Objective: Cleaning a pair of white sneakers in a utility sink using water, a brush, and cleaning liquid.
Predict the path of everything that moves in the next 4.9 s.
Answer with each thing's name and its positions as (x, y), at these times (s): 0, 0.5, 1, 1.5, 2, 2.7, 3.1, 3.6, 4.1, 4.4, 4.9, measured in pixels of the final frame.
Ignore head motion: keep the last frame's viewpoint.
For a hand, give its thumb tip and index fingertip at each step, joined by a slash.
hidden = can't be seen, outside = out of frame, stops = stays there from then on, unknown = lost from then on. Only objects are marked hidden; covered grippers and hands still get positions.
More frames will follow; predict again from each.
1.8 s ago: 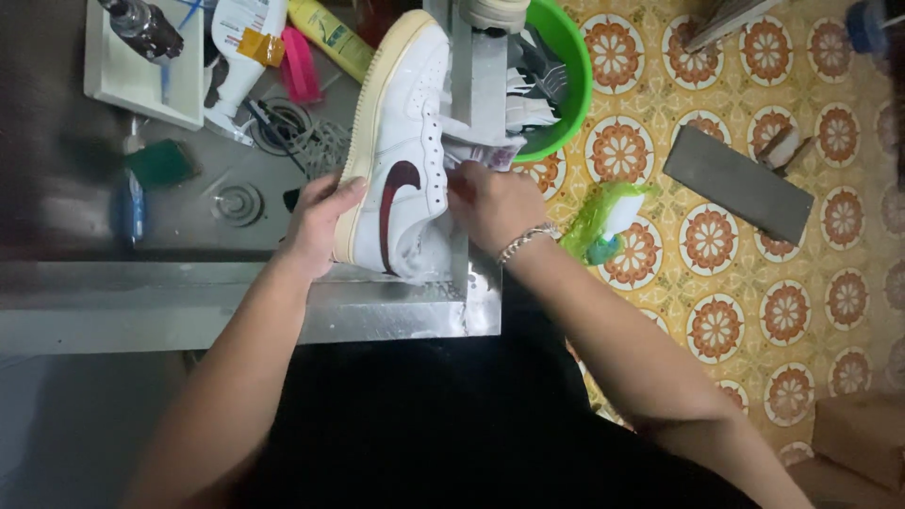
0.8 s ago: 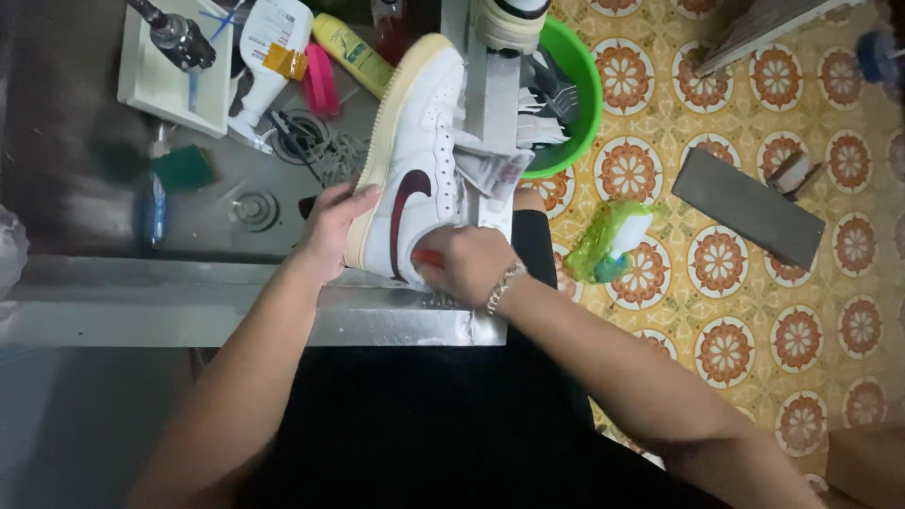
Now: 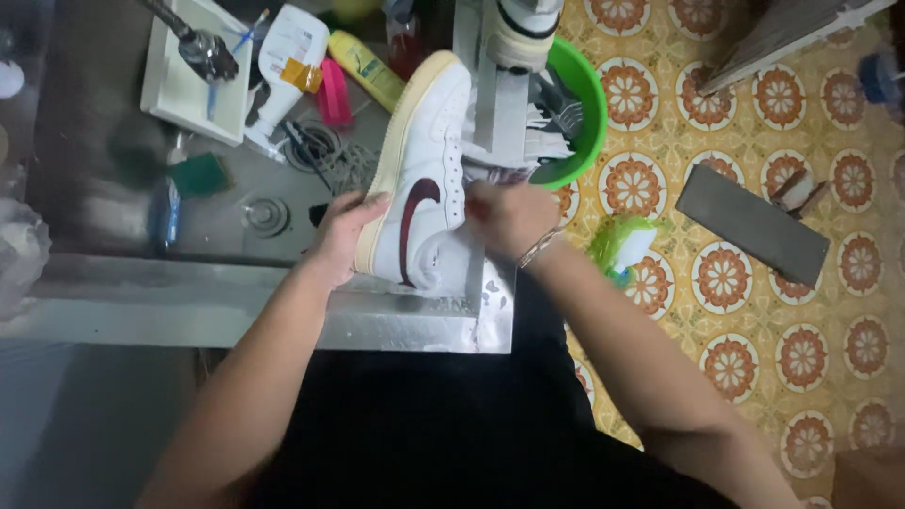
white sneaker with dark red swoosh: (419, 177) (406, 178) (291, 135) (297, 129) (245, 142) (359, 168) (360, 269) (331, 295) (302, 291) (315, 295) (305, 266)
orange and white scrub brush: (475, 206) (455, 246) (453, 199) (403, 259) (391, 200) (426, 185) (440, 213) (390, 229) (253, 155) (31, 258) (24, 284)
left hand: (383, 201)/(400, 201) (374, 201)/(391, 199) (252, 178)/(284, 156) (254, 183)/(285, 157) (197, 208)/(293, 166) (291, 212)/(311, 186) (260, 240)/(218, 227) (277, 339)/(257, 256) (267, 310)/(235, 251) (286, 318)/(269, 285) (249, 297)/(211, 260)
right hand: (455, 230)/(464, 217) (448, 254)/(456, 234) (463, 222)/(462, 205) (422, 266)/(421, 259) (395, 214)/(401, 229) (407, 229)/(400, 203) (439, 266)/(432, 227) (408, 288)/(379, 243) (268, 188)/(275, 172) (46, 277)/(41, 244) (29, 315)/(37, 252)

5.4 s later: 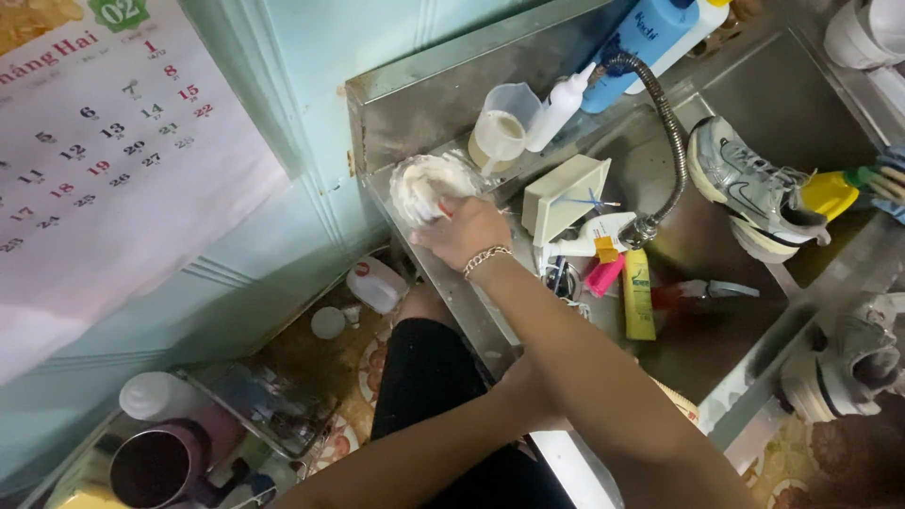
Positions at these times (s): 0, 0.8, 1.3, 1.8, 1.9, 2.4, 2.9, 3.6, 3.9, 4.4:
white sneaker with dark red swoosh: (676, 406) (635, 418) (672, 442) (677, 466) (679, 468) (682, 463) stops
orange and white scrub brush: (440, 205) (743, 387) outside (632, 495) (667, 496) (608, 472) (671, 483) (663, 472) (671, 468) (617, 474)
left hand: (596, 392)/(614, 359) (600, 433)/(643, 366) (638, 457)/(660, 391) (630, 475)/(695, 435) (633, 477)/(695, 432) (638, 475)/(697, 426) (642, 480)/(691, 423) (642, 481)/(689, 423) (643, 487)/(691, 430) (636, 481)/(693, 426)
right hand: (414, 240)/(446, 214) (763, 389)/(733, 388) outside (633, 495)/(638, 497) (655, 493)/(658, 496) (614, 483)/(621, 479) (652, 479)/(659, 477) (653, 474)/(662, 474) (657, 477)/(668, 470) (617, 474)/(631, 471)

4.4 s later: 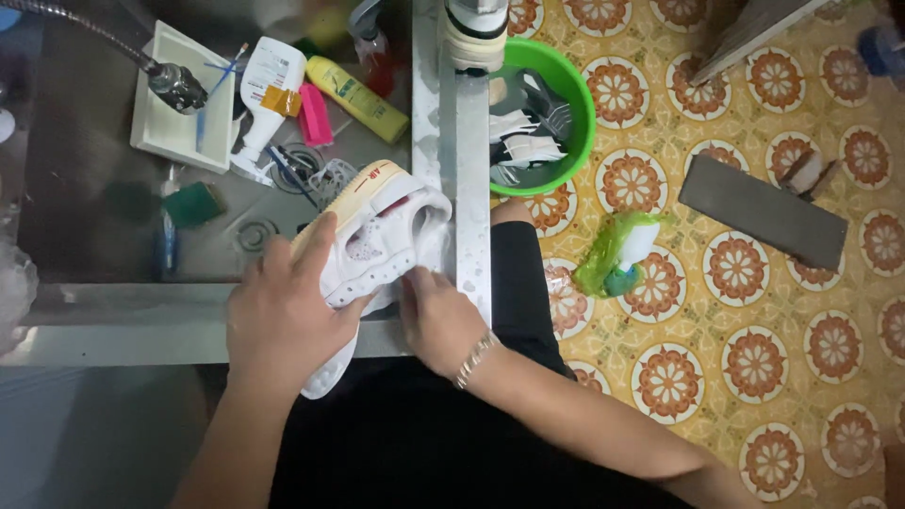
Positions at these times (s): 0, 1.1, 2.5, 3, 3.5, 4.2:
orange and white scrub brush: (409, 287) (430, 276) (428, 228) (415, 274) (438, 250) (439, 258)
left hand: (366, 301)/(330, 217) (363, 309)/(339, 221) (356, 316)/(336, 220) stops
right hand: (406, 289)/(418, 270) (414, 282)/(414, 290) (422, 238)/(422, 267) (407, 274)/(415, 299) (423, 260)/(425, 279) (432, 260)/(435, 287)

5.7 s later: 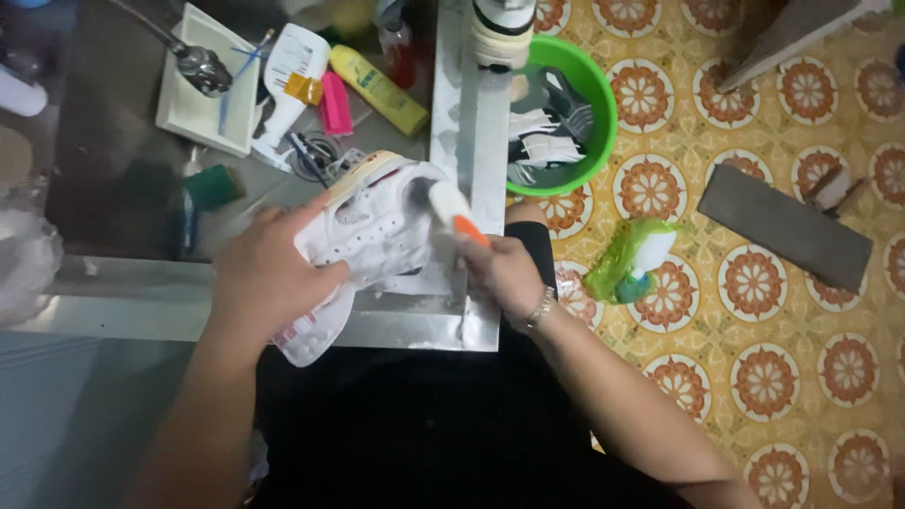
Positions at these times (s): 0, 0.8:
white sneaker with dark red swoosh: (365, 233) (337, 261)
left hand: (340, 269)/(323, 194) (313, 299)/(314, 245)
right hand: (454, 250)/(462, 277) (433, 250)/(423, 252)

